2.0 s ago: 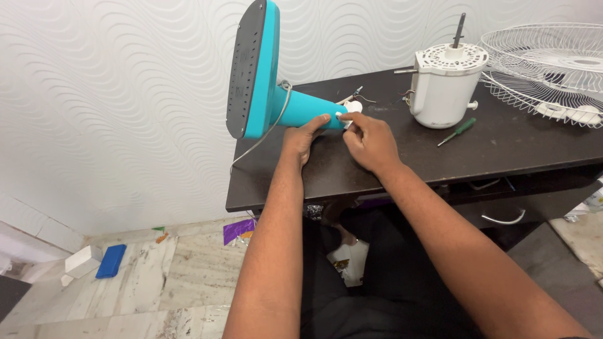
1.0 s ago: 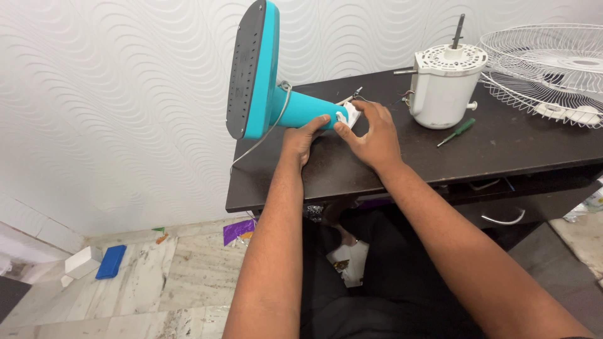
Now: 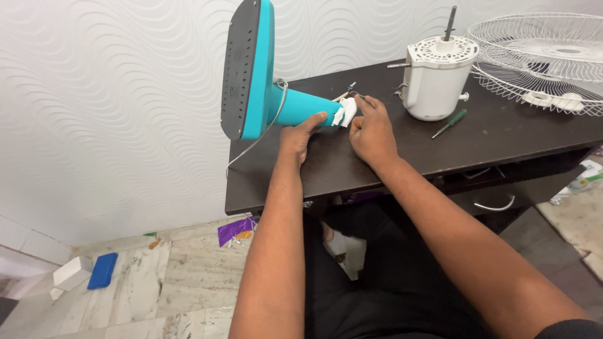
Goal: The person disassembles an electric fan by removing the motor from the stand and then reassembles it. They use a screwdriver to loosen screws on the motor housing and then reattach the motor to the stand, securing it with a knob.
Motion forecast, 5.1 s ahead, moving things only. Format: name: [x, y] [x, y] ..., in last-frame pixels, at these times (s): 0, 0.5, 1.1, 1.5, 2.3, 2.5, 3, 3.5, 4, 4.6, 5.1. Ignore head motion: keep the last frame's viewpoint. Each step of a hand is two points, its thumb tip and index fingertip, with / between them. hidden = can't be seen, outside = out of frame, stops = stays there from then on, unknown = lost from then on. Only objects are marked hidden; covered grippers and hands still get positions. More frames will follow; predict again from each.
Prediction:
teal fan stand with base: [269, 98] [274, 98] [269, 99] [292, 96] [275, 96] [282, 96] stops
left hand: [322, 116]/[317, 111] [325, 117]/[319, 111] [323, 118]/[319, 112] [329, 118]/[310, 102] [323, 114]/[312, 111] [327, 116]/[303, 110] stops
right hand: [357, 125]/[356, 131] [364, 119]/[362, 129] [355, 124]/[346, 115] [354, 122]/[345, 116] [346, 129]/[345, 115] [335, 131]/[351, 96] [364, 137]/[354, 94] [363, 120]/[365, 132] [361, 125]/[353, 120] [352, 139]/[346, 142] [355, 132]/[349, 136]

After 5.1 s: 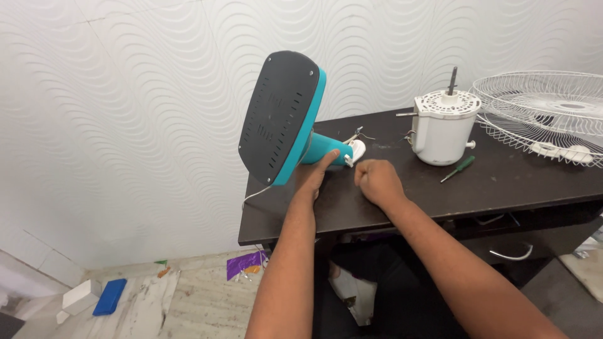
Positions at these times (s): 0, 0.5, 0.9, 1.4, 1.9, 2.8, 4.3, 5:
teal fan stand with base: [297, 133] [285, 133] stops
left hand: [337, 154]/[313, 148] [328, 149]/[322, 147] stops
right hand: [365, 170]/[358, 174] [361, 169]/[350, 157] [362, 174]/[350, 162] [358, 176]/[346, 173] [362, 170]/[355, 159] [363, 172]/[353, 171] stops

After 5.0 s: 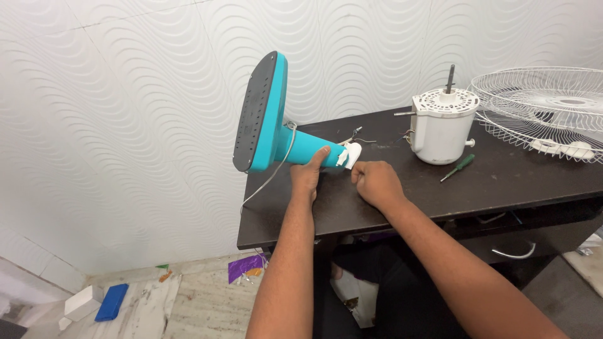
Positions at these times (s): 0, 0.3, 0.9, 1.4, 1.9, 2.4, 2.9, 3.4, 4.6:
right hand: [362, 173]/[353, 171] [363, 174]/[352, 167] [362, 174]/[351, 169] [361, 173]/[352, 171] [364, 170]/[355, 165] [362, 173]/[351, 167] [358, 175]/[349, 174] [364, 169]/[357, 154] [363, 167]/[355, 166]

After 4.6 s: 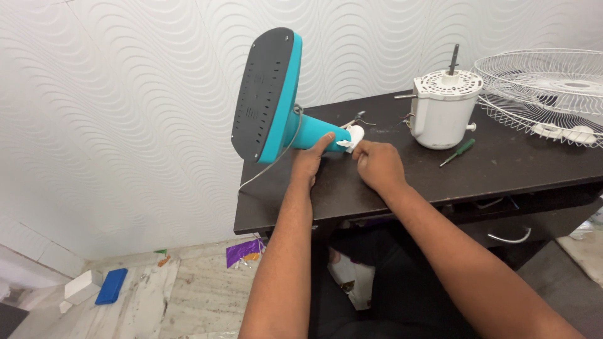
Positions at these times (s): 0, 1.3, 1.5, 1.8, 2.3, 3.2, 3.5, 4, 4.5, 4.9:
teal fan stand with base: [285, 118] [285, 117] [285, 118] [284, 118] [284, 116] [283, 116] [284, 112] [285, 104] [290, 101] [297, 102]
right hand: [365, 152]/[357, 151] [364, 160]/[352, 145] [364, 158]/[355, 154] [364, 159]/[353, 149] [361, 159]/[353, 158] [361, 150]/[354, 143] [347, 147]/[351, 142] [348, 150]/[349, 142] [345, 152]/[346, 149] [348, 150]/[348, 162]

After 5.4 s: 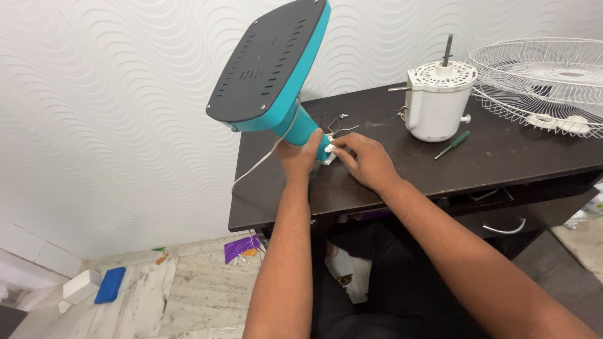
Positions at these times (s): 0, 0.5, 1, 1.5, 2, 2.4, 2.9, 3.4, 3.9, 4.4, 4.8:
teal fan stand with base: [279, 95] [267, 97] [293, 81] [314, 76] [306, 76] [308, 76] [308, 75] [306, 77] [301, 77] [297, 75] [297, 74]
left hand: [319, 131]/[305, 127] [313, 125]/[307, 131] [319, 127]/[304, 119] [329, 127]/[315, 118] [326, 131]/[314, 125] [324, 129]/[318, 130] [311, 129]/[316, 136] [306, 131]/[315, 138] [303, 129]/[314, 136] stops
right hand: [334, 152]/[335, 145] [334, 153]/[339, 144] [332, 161]/[336, 135] [331, 158]/[330, 144] [329, 159]/[325, 148] [328, 150]/[325, 154] [329, 147]/[322, 143] [327, 151]/[326, 153] [327, 150]/[326, 145] [329, 151]/[324, 160] [328, 151]/[327, 153]

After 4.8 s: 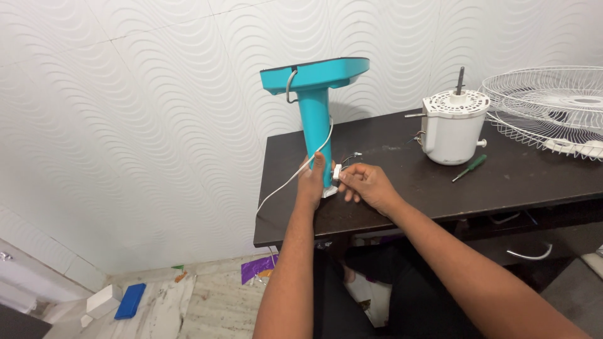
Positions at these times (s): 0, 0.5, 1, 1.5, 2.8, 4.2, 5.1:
teal fan stand with base: [314, 104] [325, 108] [321, 106] [322, 106] [327, 106] stops
right hand: [341, 174]/[341, 176] [345, 171]/[339, 178] [344, 175]/[344, 169] [344, 175]/[343, 185] [354, 174]/[342, 182] [350, 183]/[345, 177] [344, 181]/[344, 172]

